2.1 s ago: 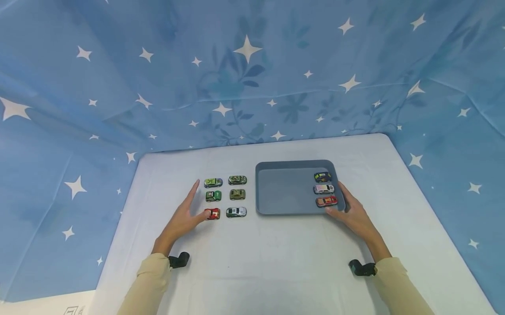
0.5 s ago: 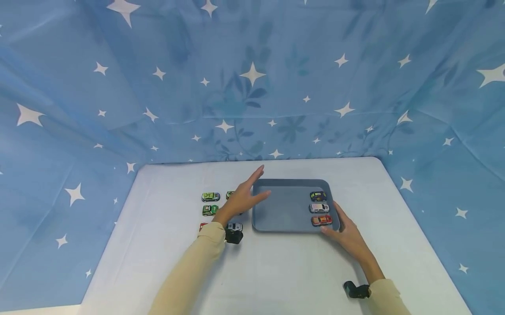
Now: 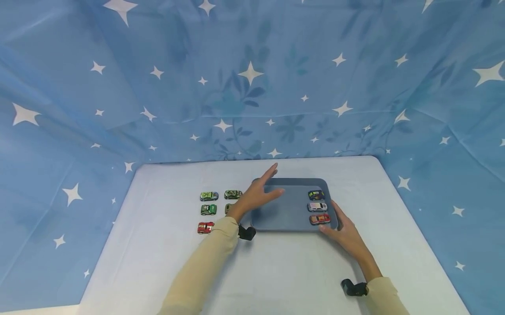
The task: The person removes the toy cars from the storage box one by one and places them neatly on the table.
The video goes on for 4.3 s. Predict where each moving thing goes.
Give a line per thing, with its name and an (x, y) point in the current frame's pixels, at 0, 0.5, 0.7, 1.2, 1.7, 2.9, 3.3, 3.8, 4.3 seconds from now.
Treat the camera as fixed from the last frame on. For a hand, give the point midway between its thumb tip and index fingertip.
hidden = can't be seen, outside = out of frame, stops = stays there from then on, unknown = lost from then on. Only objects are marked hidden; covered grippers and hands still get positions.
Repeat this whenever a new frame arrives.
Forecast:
left hand: (285, 177) (304, 181) (308, 181) (319, 184) (323, 188) (322, 193) (321, 194) (320, 194) (315, 193)

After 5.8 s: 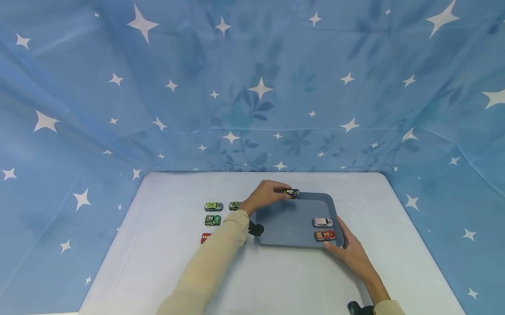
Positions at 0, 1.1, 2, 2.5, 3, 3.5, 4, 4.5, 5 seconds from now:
dark blue toy car: (291, 192) (244, 188) (201, 192) (189, 200) (189, 205) (192, 205) stops
left hand: (296, 193) (248, 187) (204, 191) (191, 199) (192, 204) (193, 205) (194, 204) (194, 195) (205, 186)

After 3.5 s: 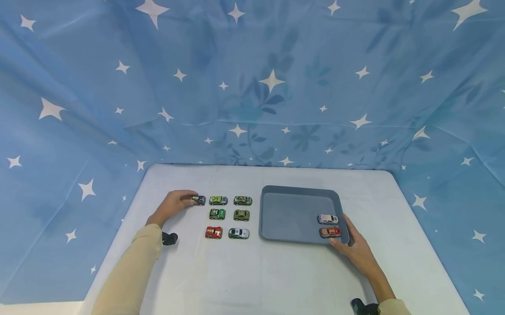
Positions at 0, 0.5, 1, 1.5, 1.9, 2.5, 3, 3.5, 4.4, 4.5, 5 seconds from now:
left hand: (198, 199) (198, 198) (199, 189) (211, 181) (222, 179) (243, 174) (265, 171) (291, 176) (323, 192) (325, 195) (334, 205)

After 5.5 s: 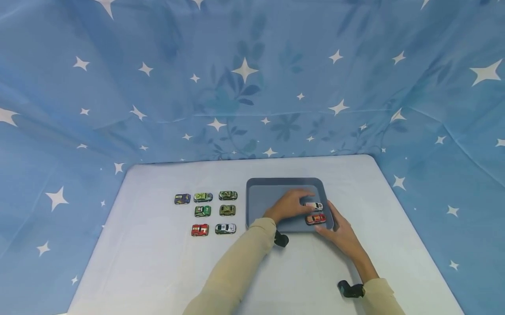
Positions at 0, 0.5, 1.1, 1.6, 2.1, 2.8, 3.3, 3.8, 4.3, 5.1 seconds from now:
white and pink toy car: (313, 207) (313, 206) (312, 206) (309, 203) (299, 198) (267, 188) (243, 187) (221, 190) (197, 196) (179, 209)
left hand: (320, 202) (320, 206) (319, 206) (314, 203) (304, 197) (273, 187) (247, 187) (225, 189) (200, 194) (183, 207)

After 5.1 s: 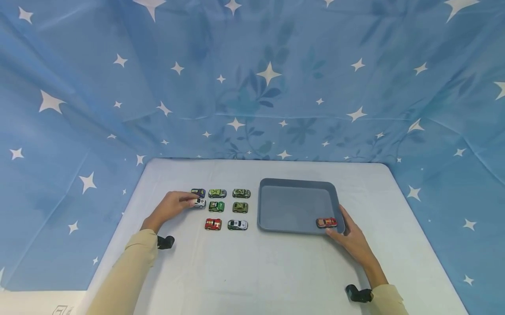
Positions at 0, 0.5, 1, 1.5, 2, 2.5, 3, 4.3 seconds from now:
left hand: (199, 201) (197, 205) (197, 206) (202, 192) (232, 185) (258, 184) (289, 191) (337, 217)

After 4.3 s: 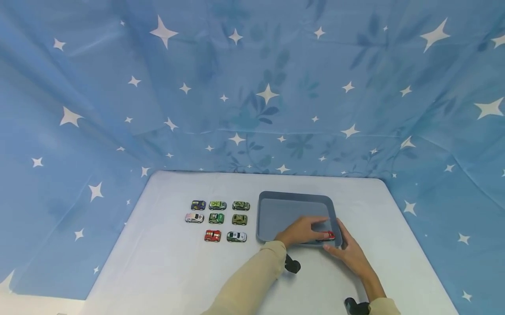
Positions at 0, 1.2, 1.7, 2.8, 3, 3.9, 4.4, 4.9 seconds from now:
red and orange toy car: (325, 235) (324, 234) (320, 235) (296, 218) (291, 217) (256, 212) (235, 213) (213, 216)
left hand: (334, 228) (331, 237) (328, 237) (301, 219) (296, 218) (260, 214) (239, 214) (215, 216)

